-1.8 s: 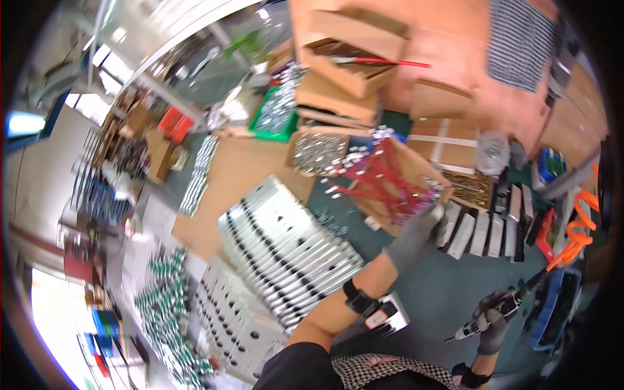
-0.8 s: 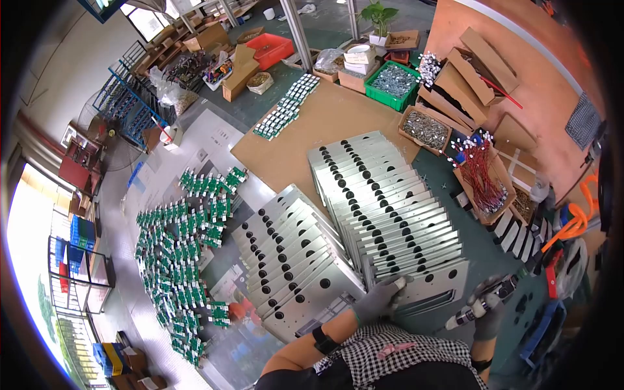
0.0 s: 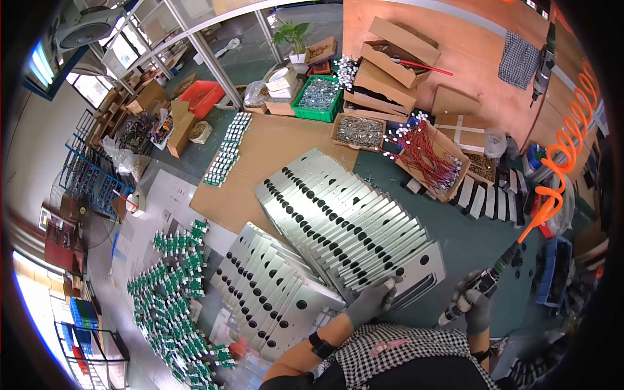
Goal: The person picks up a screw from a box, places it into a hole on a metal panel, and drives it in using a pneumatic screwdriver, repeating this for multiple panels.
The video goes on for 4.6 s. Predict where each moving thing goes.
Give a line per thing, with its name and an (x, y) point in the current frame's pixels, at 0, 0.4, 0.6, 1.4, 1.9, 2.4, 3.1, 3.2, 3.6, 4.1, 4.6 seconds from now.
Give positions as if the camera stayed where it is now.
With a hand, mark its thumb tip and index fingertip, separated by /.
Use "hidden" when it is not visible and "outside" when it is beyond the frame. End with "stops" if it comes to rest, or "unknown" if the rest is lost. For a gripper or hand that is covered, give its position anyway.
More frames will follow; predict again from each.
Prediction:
pneumatic screwdriver with orange coiled hose: (475, 291) (476, 277) (479, 260) (480, 221) (474, 223) (479, 226) (509, 252) (510, 261) (520, 264) (546, 257) (531, 269)
handful of small silver screws: hidden hidden hidden hidden (354, 120) (360, 116) (390, 233) (389, 244) (431, 267) (455, 275) (447, 296)
left hand: (392, 281)/(401, 282) (390, 257)/(398, 258) (376, 201)/(380, 204) (367, 125)/(364, 123) (355, 117)/(358, 116) (362, 114)/(365, 115) (389, 224)/(392, 229) (390, 236)/(391, 242) (439, 260)/(438, 261) (454, 277)/(457, 274) (448, 298)/(451, 295)
right hand: (470, 296)/(474, 276) (468, 283)/(474, 264) (467, 269)/(472, 250) (465, 225)/(470, 216) (463, 226)/(464, 215) (469, 229)/(470, 218) (500, 253)/(505, 244) (500, 262)/(505, 254) (510, 263)/(515, 252) (536, 261)/(538, 241) (522, 273)/(525, 254)

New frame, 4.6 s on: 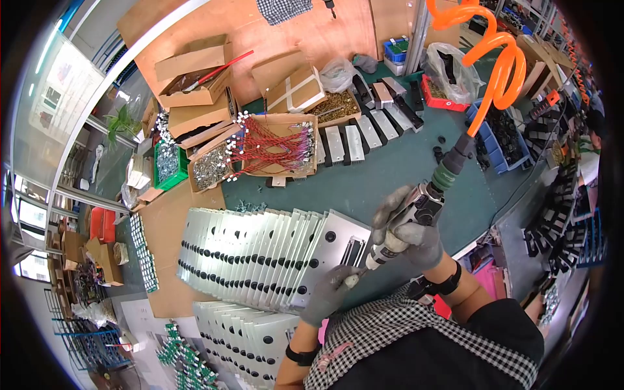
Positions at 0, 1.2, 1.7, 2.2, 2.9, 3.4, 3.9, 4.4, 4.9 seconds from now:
pneumatic screwdriver with orange coiled hose: (414, 216) (376, 240) (417, 296) (424, 293) (435, 298) (438, 295) (430, 295) (417, 281) (408, 282)
handful of small silver screws: (355, 276) (294, 284) hidden hidden hidden hidden hidden hidden hidden
left hand: (356, 278)/(361, 271) (286, 276)/(290, 270) (313, 281)/(306, 271) (312, 283)/(304, 273) (357, 298)/(361, 303) (378, 305)/(381, 313) (381, 306)/(382, 317) (368, 302)/(368, 312) (345, 303)/(347, 295)
right hand: (399, 233)/(393, 204) (345, 248)/(356, 230) (381, 307)/(393, 288) (394, 303)/(406, 286) (417, 317)/(424, 292) (421, 314)/(429, 290) (416, 316)/(421, 282) (397, 315)/(399, 277) (382, 301)/(388, 279)

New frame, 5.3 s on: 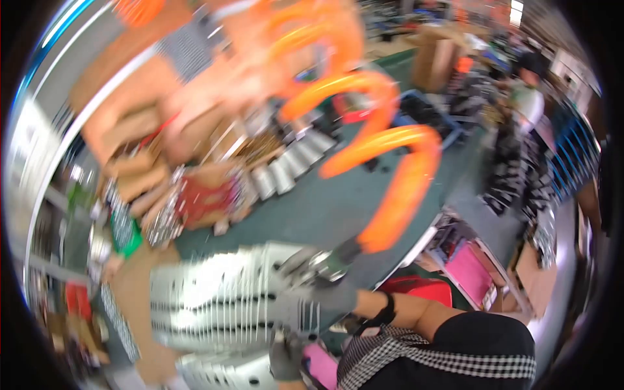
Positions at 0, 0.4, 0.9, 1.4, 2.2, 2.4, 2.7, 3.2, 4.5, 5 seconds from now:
pneumatic screwdriver with orange coiled hose: (324, 267) (303, 270) (299, 273) (302, 269) (310, 272) (302, 266) (291, 258) (294, 266) (259, 277) (262, 268)
handful of small silver screws: hidden (277, 329) (269, 315) (273, 309) (277, 307) (267, 301) (271, 298) (258, 312) (253, 308) (252, 310)
left hand: (283, 333)/(284, 324) (268, 325)/(275, 322) (265, 313)/(266, 306) (265, 305)/(268, 301) (269, 303)/(281, 301) (267, 298)/(266, 292) (269, 298)/(265, 288) (247, 305)/(253, 298) (246, 304)/(258, 300) (245, 306)/(246, 299)
right hand: (296, 292)/(289, 269) (282, 285)/(283, 261) (274, 280)/(279, 262) (278, 280)/(280, 259) (290, 294)/(292, 266) (283, 283)/(284, 258) (269, 272)/(270, 249) (270, 278)/(272, 258) (247, 294)/(247, 267) (246, 276)/(249, 257)

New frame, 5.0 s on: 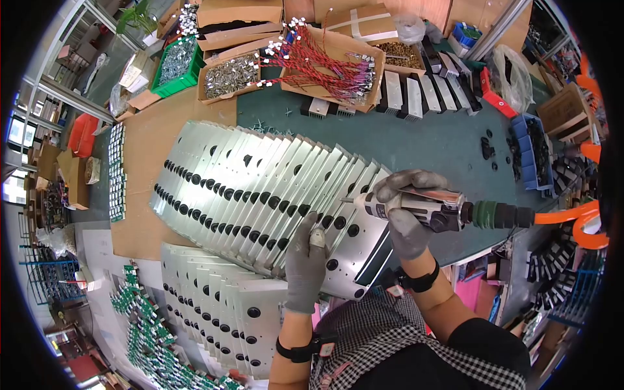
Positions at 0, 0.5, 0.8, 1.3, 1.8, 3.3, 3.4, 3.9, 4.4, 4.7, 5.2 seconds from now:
pneumatic screwdriver with orange coiled hose: (434, 209) (427, 212) (429, 216) (468, 221) (459, 233) (413, 215) (412, 214) (451, 233) (429, 208) (406, 206) (401, 210)
left hand: (320, 229)/(317, 217) (329, 228)/(323, 216) (331, 227)/(325, 216) (313, 220)/(326, 207) (313, 236)/(320, 223) (317, 227)/(324, 221) (315, 227)/(323, 222) (317, 222)/(324, 221) (310, 220)/(322, 213) (308, 228)/(315, 219) (306, 226)/(307, 214)
right hand: (390, 203)/(421, 182) (380, 206)/(412, 188) (384, 211)/(412, 190) (430, 234)/(456, 187) (412, 255)/(445, 205) (367, 213)/(392, 191) (366, 212)/(393, 190) (405, 247)/(438, 207) (383, 209)/(410, 177) (356, 203)/(383, 176) (354, 209)/(378, 185)

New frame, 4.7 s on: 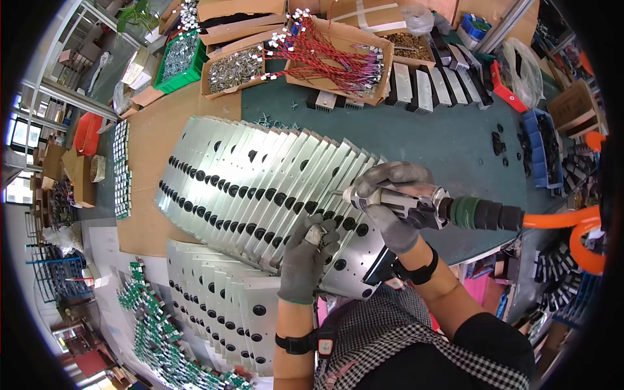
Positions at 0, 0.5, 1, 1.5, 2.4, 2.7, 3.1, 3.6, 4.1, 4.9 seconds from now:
pneumatic screwdriver with orange coiled hose: (417, 207) (412, 211) (456, 233) (437, 220) (399, 188) (398, 200) (402, 195) (418, 244) (405, 233) (372, 198)
handful of small silver screws: (320, 237) (317, 234) (320, 230) (316, 228) (294, 227) (294, 229) (295, 229) (300, 236) (297, 224) (282, 223)
left hand: (314, 226)/(321, 217) (312, 224)/(313, 212) (313, 220)/(313, 209) (310, 215)/(318, 211) (281, 216)/(290, 204) (288, 217)/(295, 214) (289, 216)/(296, 214) (295, 226)/(302, 226) (290, 212)/(306, 206) (274, 214)/(284, 204)
right hand: (364, 203)/(394, 174) (362, 208)/(388, 184) (407, 250)/(443, 202) (390, 240)/(421, 190) (351, 193)/(382, 157) (349, 199)/(373, 175) (352, 192)/(380, 161) (371, 271)/(404, 211) (357, 253)/(394, 193) (326, 200)/(343, 172)

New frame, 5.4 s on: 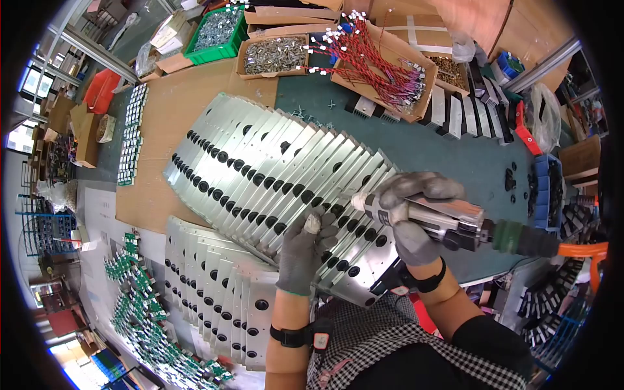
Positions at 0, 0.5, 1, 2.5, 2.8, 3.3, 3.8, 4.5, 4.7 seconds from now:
pneumatic screwdriver with orange coiled hose: (447, 222) (467, 221) (474, 226) (403, 204) (427, 206) (441, 199) (398, 184) (420, 216) (414, 209)
handful of small silver screws: (318, 227) (328, 224) (323, 227) (307, 221) (310, 220) (316, 220) (296, 218) (302, 215) (302, 214)
left hand: (313, 218)/(324, 210) (324, 217)/(332, 210) (317, 217)/(325, 212) (302, 211)/(306, 198) (304, 213)/(306, 201) (313, 213)/(320, 206) (292, 206)/(301, 201) (293, 202)/(306, 204) (293, 203)/(306, 205)
right hand: (395, 222)/(439, 189) (416, 239)/(449, 193) (427, 245)/(462, 187) (352, 195)/(380, 175) (370, 206)/(402, 173) (399, 227)/(426, 167) (343, 182)/(369, 157) (365, 225)/(402, 183) (361, 224)/(395, 175)

